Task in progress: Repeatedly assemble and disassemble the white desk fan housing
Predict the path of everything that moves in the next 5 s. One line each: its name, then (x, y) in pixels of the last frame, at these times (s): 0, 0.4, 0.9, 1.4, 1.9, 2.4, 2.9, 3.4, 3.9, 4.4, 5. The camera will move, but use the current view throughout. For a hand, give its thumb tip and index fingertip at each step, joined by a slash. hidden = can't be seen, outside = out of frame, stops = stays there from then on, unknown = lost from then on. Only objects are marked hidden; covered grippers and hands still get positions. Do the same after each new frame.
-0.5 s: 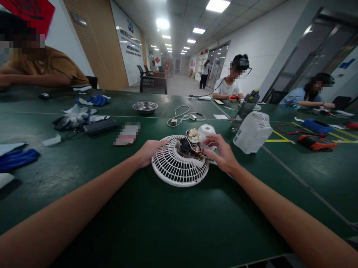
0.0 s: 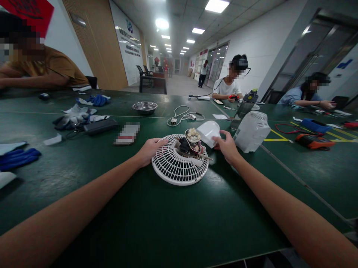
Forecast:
white round fan grille with motor: (181, 159) (180, 159) (180, 161) (180, 162) (180, 162) (180, 162) (180, 162) (180, 162) (180, 162) (183, 172) (187, 175)
white vented motor cover: (209, 133) (196, 134) (192, 142) (191, 142) (192, 143) (192, 143) (192, 143) (192, 144) (191, 147) (192, 149) (188, 152)
left hand: (168, 141)/(169, 143) (168, 141)/(169, 142) (169, 141)/(170, 142) (168, 141)/(169, 142) (146, 135)/(129, 120) (138, 137)/(122, 120) (136, 136)/(123, 124) (180, 150)/(183, 131) (184, 164)/(185, 140) (186, 166)/(186, 141) (183, 179)/(179, 132)
right hand: (213, 137)/(217, 132) (204, 144)/(209, 126) (199, 155)/(201, 129) (199, 155)/(201, 128) (198, 157)/(202, 129) (199, 157)/(203, 128) (199, 157)/(203, 129) (199, 157)/(203, 130) (200, 163)/(200, 131) (201, 166)/(203, 134) (198, 175)/(201, 135)

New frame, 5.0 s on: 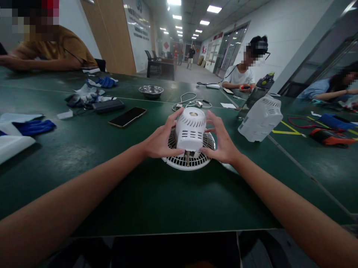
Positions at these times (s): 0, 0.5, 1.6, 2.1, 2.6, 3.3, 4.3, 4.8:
white round fan grille with motor: (188, 151) (187, 149) (184, 143) (195, 122) (191, 127) (184, 125) stops
white vented motor cover: (191, 130) (190, 126) (196, 125) (210, 125) (225, 116) (230, 125) hidden hidden
stack of white motor covers: (260, 119) (260, 119) (260, 119) (260, 119) (260, 119) (263, 117) (268, 115) (273, 113)
left hand: (184, 154)/(183, 107) (185, 151)/(185, 110) (169, 126)/(170, 120) (172, 122)/(173, 118) (177, 127)/(175, 128) (172, 126)/(169, 125) stops
right hand: (199, 151)/(205, 112) (194, 151)/(196, 114) (200, 147)/(208, 110) (217, 122)/(206, 121) (223, 123)/(228, 110) (254, 123)/(279, 112) (261, 117)/(287, 108) (270, 112)/(293, 104)

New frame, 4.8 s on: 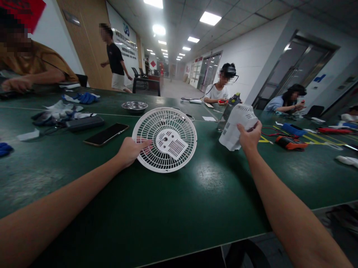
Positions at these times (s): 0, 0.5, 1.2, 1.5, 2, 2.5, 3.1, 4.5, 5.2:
white round fan grille with motor: (165, 140) (165, 140) (164, 138) (168, 138) (158, 162) (160, 164) (153, 170) (153, 170) (158, 165)
white vented motor cover: hidden (205, 126) (197, 129) (191, 131) (191, 131) (193, 136) (175, 132) (169, 148) (168, 147)
left hand: (152, 142)/(150, 140) (152, 142)/(150, 141) (148, 138)/(147, 139) (146, 136)/(148, 136) (149, 141)/(150, 141) (150, 141)/(150, 140) (151, 134)/(156, 127) (162, 163)/(165, 142) (165, 170)/(163, 126)
right hand: (238, 125)/(254, 118) (205, 135)/(216, 127) (186, 139)/(177, 141) (190, 138)/(189, 135) (178, 164)/(181, 144) (194, 145)/(200, 129) (186, 142)/(188, 128) (175, 165)/(175, 139) (177, 167)/(176, 131)

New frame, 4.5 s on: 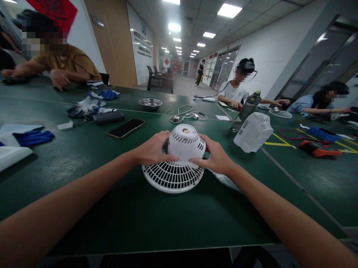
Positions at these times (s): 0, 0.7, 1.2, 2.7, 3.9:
white round fan grille with motor: (173, 167) (179, 159) (179, 159) (188, 133) (179, 136)
white vented motor cover: (186, 144) (185, 144) (185, 145) (203, 140) (222, 137)
left hand: (178, 159)/(181, 138) (181, 166)/(181, 123) (178, 167)/(183, 127) (165, 130)/(169, 131) (166, 138)/(164, 135)
right hand: (190, 161)/(191, 136) (193, 163)/(193, 128) (194, 164)/(191, 131) (207, 133)/(199, 134) (247, 136)/(271, 125)

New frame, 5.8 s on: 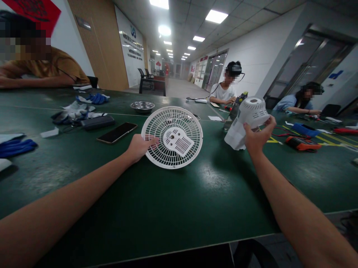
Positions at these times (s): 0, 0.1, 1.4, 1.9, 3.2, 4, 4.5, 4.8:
white round fan grille with motor: (172, 138) (172, 137) (176, 135) (173, 151) (170, 156) (167, 163) stops
white vented motor cover with QR sticker: (255, 113) (247, 112) hidden (200, 130) (199, 128) (180, 141) (177, 143) (177, 143)
left hand: (159, 139)/(158, 138) (159, 140)/(158, 138) (159, 135)/(158, 133) (152, 131)/(162, 139) (159, 138)/(159, 134) (168, 155)/(170, 137) (169, 154)/(171, 143) (169, 155)/(171, 142)

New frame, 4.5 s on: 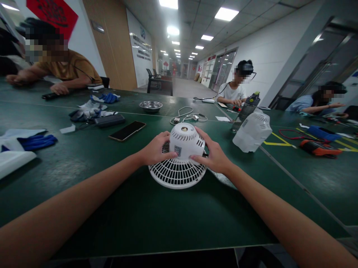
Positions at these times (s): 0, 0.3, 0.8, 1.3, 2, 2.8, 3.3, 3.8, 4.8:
white round fan grille with motor: (177, 164) (177, 164) (179, 163) (181, 162) (181, 161) (180, 161) (180, 158) (180, 158) (186, 141)
white vented motor cover with QR sticker: (186, 143) (186, 143) (189, 146) (187, 146) (186, 146) (186, 148) (191, 141) (191, 141) (199, 146)
left hand: (178, 154)/(180, 143) (178, 155)/(180, 142) (177, 153)/(181, 140) (185, 170)/(178, 123) (185, 167)/(182, 128) (180, 174)/(183, 130) (171, 138)/(169, 123) (163, 134)/(166, 136) (171, 140)/(171, 138)
right hand: (191, 158)/(195, 126) (192, 158)/(196, 126) (198, 159)/(199, 129) (195, 164)/(194, 131) (196, 164)/(193, 132) (196, 166)/(192, 133) (206, 149)/(201, 129) (196, 160)/(200, 127) (203, 139)/(195, 142)

